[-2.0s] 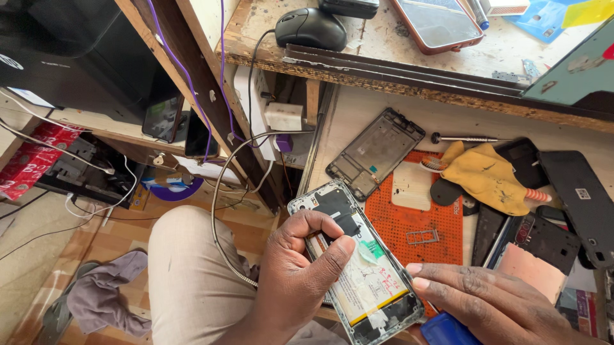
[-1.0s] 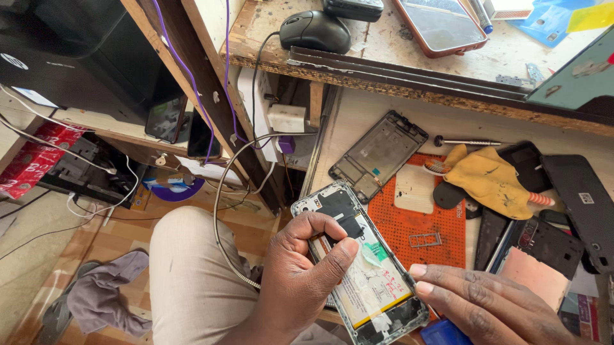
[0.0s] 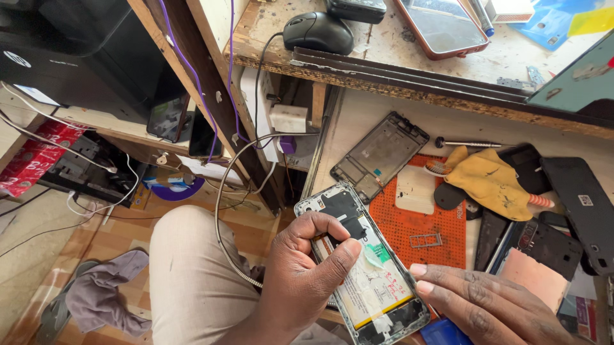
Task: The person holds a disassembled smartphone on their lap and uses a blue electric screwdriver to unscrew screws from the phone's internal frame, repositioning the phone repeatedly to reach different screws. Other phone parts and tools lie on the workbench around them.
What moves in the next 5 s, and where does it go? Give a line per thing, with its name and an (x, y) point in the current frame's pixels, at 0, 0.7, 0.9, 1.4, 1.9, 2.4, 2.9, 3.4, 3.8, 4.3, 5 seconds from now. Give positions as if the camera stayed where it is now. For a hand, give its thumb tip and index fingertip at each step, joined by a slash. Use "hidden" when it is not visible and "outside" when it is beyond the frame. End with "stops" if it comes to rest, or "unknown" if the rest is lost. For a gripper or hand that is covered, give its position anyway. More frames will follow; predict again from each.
blue electric screwdriver: (443, 334) (457, 333) (468, 331) (470, 330) (468, 331) (471, 328) (453, 329) (463, 327) (457, 328) (453, 325) (458, 330)
left hand: (353, 246)/(347, 240) (352, 249)/(345, 242) (352, 252)/(345, 244) (353, 254)/(345, 246) (354, 254)/(346, 247) (356, 256)/(348, 248) (358, 259)/(350, 249) (360, 260)/(351, 252) (359, 261)/(350, 253) (357, 260)/(349, 252) (364, 265)/(357, 259)
right hand: (440, 341)/(422, 283) (453, 338)/(431, 281) outside/(432, 279) (465, 342)/(437, 279) (461, 340)/(434, 279) (459, 337)/(433, 274) (450, 339)/(428, 281) (460, 339)/(439, 280) (454, 344)/(432, 281) (449, 332)/(429, 275) (447, 340)/(432, 281)

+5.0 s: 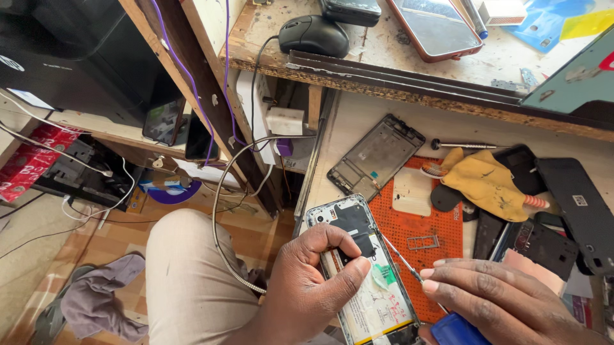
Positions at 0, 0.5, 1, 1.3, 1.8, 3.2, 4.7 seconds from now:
opened smartphone with exposed battery: (364, 280) (364, 280) (364, 280) (363, 280) (364, 279) (357, 267) (364, 281)
blue electric screwdriver: (457, 332) (453, 334) (452, 336) (452, 335) (462, 337) outside (439, 341)
left hand: (362, 267)/(356, 261) (364, 266)/(356, 260) (364, 266)/(355, 260) (364, 266)/(355, 259) (364, 267)/(355, 261) (345, 243)/(352, 240) (352, 244)/(359, 246)
right hand: (446, 342)/(430, 282) outside/(428, 290) outside/(424, 289) outside/(424, 290) outside/(432, 290) outside/(465, 288) outside/(431, 297)

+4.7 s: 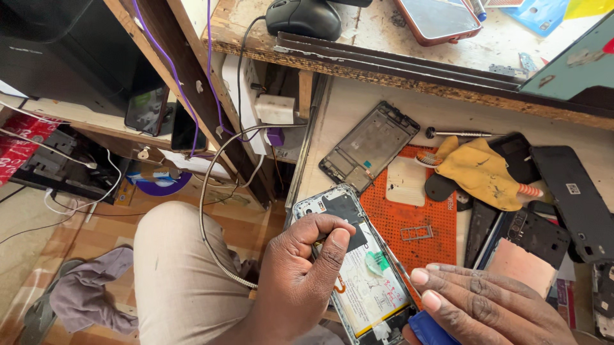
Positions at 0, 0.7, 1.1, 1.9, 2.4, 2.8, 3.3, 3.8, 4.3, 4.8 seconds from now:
blue electric screwdriver: (432, 331) (432, 330) (431, 331) (429, 331) (428, 330) (434, 328) (455, 327) stops
right hand: (429, 335)/(425, 287) (435, 340)/(425, 288) (433, 337)/(424, 290) (425, 338)/(422, 288) (429, 338)/(423, 285) (439, 341)/(426, 286) (460, 344)/(441, 281) outside/(442, 282) (464, 339)/(441, 281) (457, 341)/(438, 279)

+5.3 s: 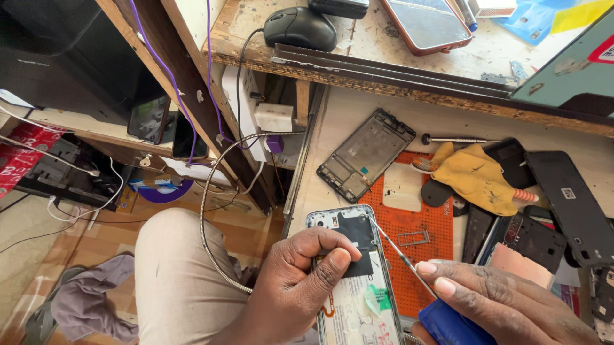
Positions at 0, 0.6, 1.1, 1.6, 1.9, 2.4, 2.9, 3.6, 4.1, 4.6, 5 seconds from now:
opened smartphone with exposed battery: (353, 299) (352, 308) (352, 313) (353, 314) (354, 314) (355, 316) (354, 315) (356, 317) (355, 315) (353, 315) (355, 310)
blue electric screwdriver: (455, 326) (488, 320) (542, 260) (540, 248) (540, 248) (537, 250) (539, 258) (538, 261) (532, 262) (529, 273) (525, 285)
left hand: (344, 257)/(353, 262) (344, 268)/(356, 277) (345, 276)/(355, 283) (347, 275)/(359, 282) (349, 277)/(359, 281) (349, 277)/(359, 286) (348, 275)/(358, 283) (350, 277)/(362, 284) (349, 277)/(360, 284) (347, 276)/(358, 282) (353, 268)/(364, 273)
right hand: outside/(440, 281) (478, 324)/(445, 276) (498, 271)/(479, 227) (506, 260)/(484, 217) (503, 261)/(481, 216) (501, 266)/(478, 221) (488, 279)/(473, 227) (485, 282)/(468, 227) (479, 285)/(463, 230) (474, 293)/(460, 236) (461, 285)/(465, 222)

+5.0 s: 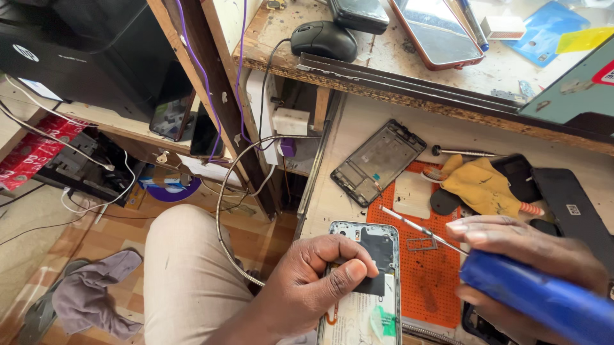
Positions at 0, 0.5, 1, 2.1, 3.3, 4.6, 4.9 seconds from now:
blue electric screwdriver: (528, 295) (530, 308) (544, 300) (549, 249) (553, 267) stops
left hand: (360, 269)/(369, 275) (362, 282)/(373, 283) (369, 285)/(374, 289) (355, 265)/(359, 289) (352, 262)/(356, 286) (352, 263)/(358, 288) (349, 259)/(353, 287)
right hand: (464, 293)/(470, 231) (478, 329)/(454, 266) (495, 326)/(469, 263) (516, 265)/(496, 220) (501, 284)/(495, 236) (498, 287)/(490, 235) (493, 284)/(484, 235)

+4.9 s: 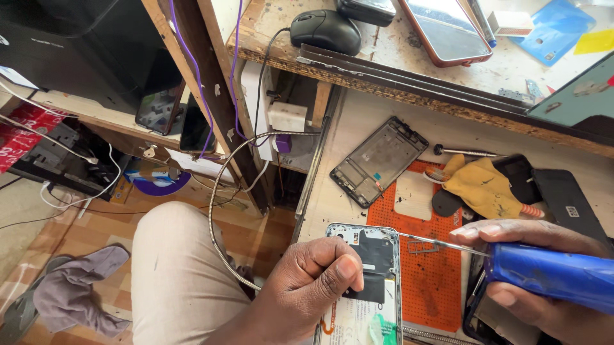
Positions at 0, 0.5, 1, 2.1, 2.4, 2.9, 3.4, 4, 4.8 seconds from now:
blue electric screwdriver: (549, 272) (543, 285) (524, 312) (556, 262) (549, 264) (546, 263) (548, 261) (545, 266) (545, 261)
right hand: (491, 285)/(484, 237) (477, 294)/(482, 241) (462, 310)/(468, 253) (513, 287)/(502, 232) (494, 281)/(485, 234) (489, 277)/(481, 232) (498, 280)/(485, 235) (488, 285)/(477, 236) (485, 277)/(479, 229)

